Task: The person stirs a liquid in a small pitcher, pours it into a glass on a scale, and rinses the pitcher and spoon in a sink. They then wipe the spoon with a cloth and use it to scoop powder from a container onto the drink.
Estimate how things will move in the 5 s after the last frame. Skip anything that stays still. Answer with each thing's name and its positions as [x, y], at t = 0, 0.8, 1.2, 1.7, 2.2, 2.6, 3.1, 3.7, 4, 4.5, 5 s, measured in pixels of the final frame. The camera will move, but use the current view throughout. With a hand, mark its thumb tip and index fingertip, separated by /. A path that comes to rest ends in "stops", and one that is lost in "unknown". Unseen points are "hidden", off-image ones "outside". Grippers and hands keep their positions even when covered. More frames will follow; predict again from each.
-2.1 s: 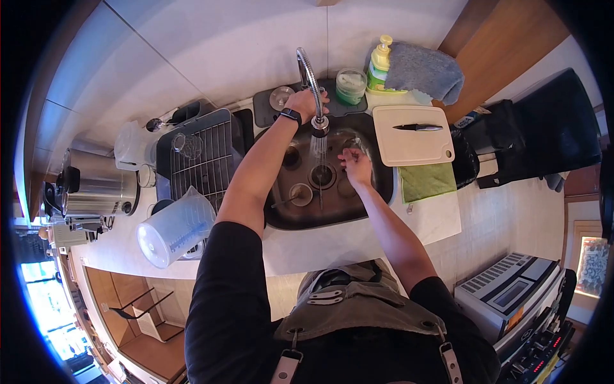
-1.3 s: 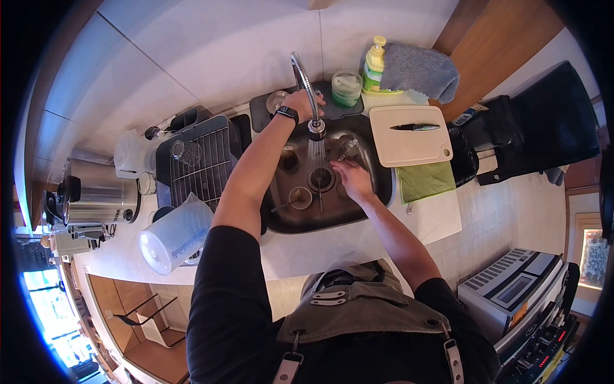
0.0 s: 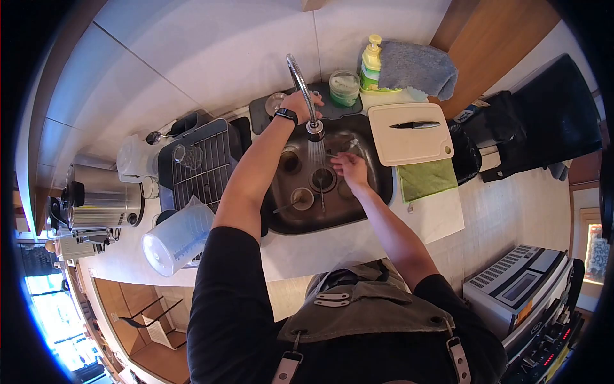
long metal spoon: [332, 156] [338, 159] [337, 159] [342, 173] [328, 144] [314, 199] [296, 276] [278, 351] [312, 364] [331, 374] [334, 372]
chrome faucet handle: [316, 95] [315, 95] [309, 89] [313, 119] [313, 119] [313, 119] hidden hidden hidden hidden hidden
left hand: [319, 117]/[319, 103] [316, 118]/[318, 105] [318, 93]/[314, 89] [249, 200]/[244, 192] [365, 353]/[368, 348] [426, 328]/[425, 326] outside outside stops
right hand: [338, 155]/[334, 156] [345, 161]/[343, 157] [346, 167]/[343, 162] [359, 168]/[353, 163] [339, 136]/[332, 133] [391, 226]/[374, 214] [381, 291]/[363, 274] [293, 353]/[284, 339] [322, 363]/[316, 356] [339, 374]/[335, 368] [341, 372]/[337, 365]

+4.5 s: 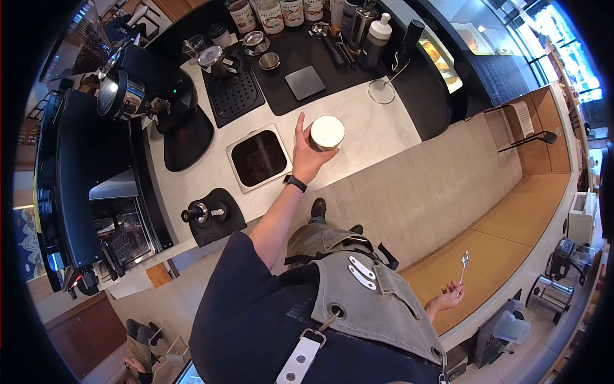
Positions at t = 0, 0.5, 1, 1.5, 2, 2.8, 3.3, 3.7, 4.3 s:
long metal spoon: [463, 270] [458, 267] [514, 326] [478, 255] [394, 212] [296, 270] [260, 303] [227, 332] [248, 306]
pale grey-green cloth: hidden hidden hidden hidden [72, 337] [51, 253] [180, 335] [207, 334] [258, 343]
left hand: [338, 152]/[301, 113] [337, 151]/[302, 114] [330, 189]/[313, 168] [346, 267]/[344, 257] [119, 341]/[111, 330] [39, 280]/[38, 264] [162, 314]/[148, 300] [199, 307]/[199, 304] [251, 324]/[272, 321]
right hand: [462, 286]/[461, 284] [459, 284]/[457, 281] [519, 338]/[522, 331] [477, 271]/[477, 264] [406, 221]/[404, 217] [304, 289]/[304, 281] [197, 334]/[194, 323] [228, 342]/[230, 333] [262, 334]/[264, 325]

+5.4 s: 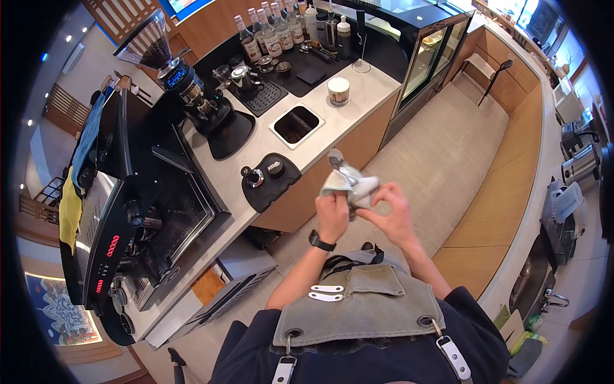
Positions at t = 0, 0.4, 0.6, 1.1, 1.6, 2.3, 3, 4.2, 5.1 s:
long metal spoon: [340, 165] [391, 179] [405, 182] [466, 154] [362, 183] [346, 144] hidden [62, 206] [56, 201]
pale grey-green cloth: [349, 187] [370, 215] [376, 206] [364, 205] [354, 163] [355, 177] [296, 209] [91, 261] [78, 229]
left hand: [342, 184]/[346, 190] [378, 202]/[374, 206] [381, 207]/[375, 214] [356, 193]/[363, 196] [350, 159]/[353, 156] [354, 169]/[356, 164] [234, 244]/[264, 191] [72, 279]/[71, 272] [64, 236]/[58, 225]
right hand: [366, 206]/[375, 189] [390, 179]/[369, 171] [412, 173]/[397, 163] [466, 151]/[456, 159] [364, 183]/[362, 186] [386, 162]/[380, 162] [334, 183]/[318, 194] [81, 233]/[80, 214] [68, 204]/[70, 196]

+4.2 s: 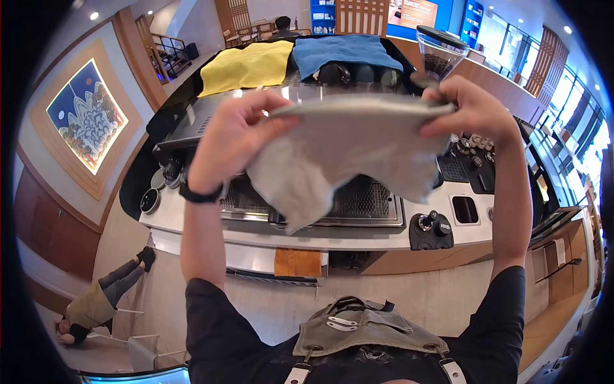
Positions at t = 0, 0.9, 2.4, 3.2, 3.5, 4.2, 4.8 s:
long metal spoon: [428, 85] [387, 58] [542, 337] [554, 321] [553, 311] [546, 293] [547, 296]
pale grey-green cloth: [347, 149] [375, 109] hidden hidden hidden hidden hidden
wooden cabinet door: [478, 368] [478, 368] [478, 368] [545, 343] [547, 333] [525, 335] [528, 334]
left hand: [295, 122]/[296, 116] [301, 77]/[295, 59] [560, 321]/[558, 323] [556, 324]/[556, 333] [557, 307]/[554, 313] [497, 352]/[497, 359] [500, 348]/[503, 357]
right hand: [424, 134]/[427, 118] [402, 84]/[396, 80] [544, 334]/[540, 333] [557, 318]/[555, 320] [556, 310]/[551, 312] [539, 303]/[537, 305] [541, 305]/[540, 307]

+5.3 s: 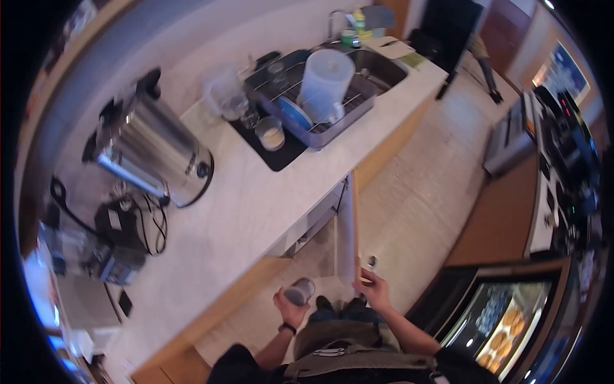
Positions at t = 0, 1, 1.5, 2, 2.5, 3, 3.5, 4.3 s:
long metal spoon: [371, 268] [301, 235] [439, 203] [524, 213] [535, 237] [543, 256] hidden hidden
wooden cabinet door: [351, 230] [292, 249] [292, 249] hidden hidden hidden hidden hidden
canister of brown powder: [299, 292] [270, 324] [431, 206] [536, 183] [553, 223] [553, 245] stops
translucent round plastic lid: [295, 297] [265, 326] [423, 199] [534, 180] [560, 218] [560, 242] [557, 247] [557, 249]
left hand: [308, 306]/[281, 289] [276, 332]/[252, 314] [419, 215]/[433, 183] [527, 183]/[542, 183] [555, 213]/[565, 219] [557, 236]/[563, 243] [556, 238]/[561, 247] [558, 240]/[560, 249]
right hand: [354, 286]/[360, 270] [289, 240]/[283, 243] [436, 205]/[430, 204] [516, 197]/[523, 205] [540, 219]/[543, 237] [541, 241]/[542, 255] [542, 239]/[543, 250] [548, 236]/[548, 251]

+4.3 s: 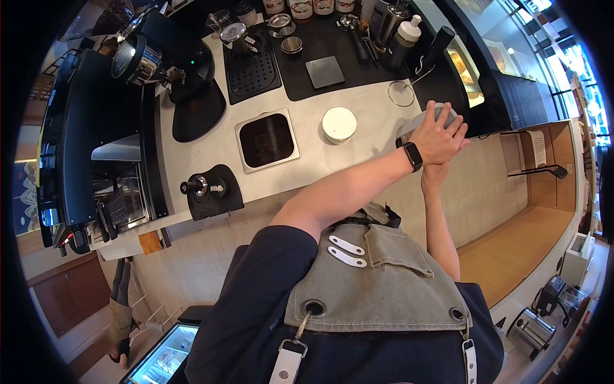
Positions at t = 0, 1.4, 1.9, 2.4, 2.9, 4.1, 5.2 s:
long metal spoon: hidden [442, 158] [443, 160] [491, 195] [501, 186] [226, 110] [257, 118]
canister of brown powder: [428, 127] [433, 133] [431, 135] [436, 164] [437, 177] [240, 107] [242, 116]
translucent round plastic lid: [444, 119] [388, 119] [395, 115] stops
left hand: [465, 148]/[462, 124] [380, 107]/[377, 102] [410, 142]/[409, 110] [432, 185]/[434, 134] [410, 204]/[427, 124] [241, 124]/[222, 66] [239, 131]/[226, 81]
right hand: [425, 147]/[446, 136] [423, 153]/[440, 145] [421, 158]/[439, 148] [482, 201]/[479, 188] [532, 216]/[535, 194] [243, 113]/[235, 101] [289, 119]/[289, 112]

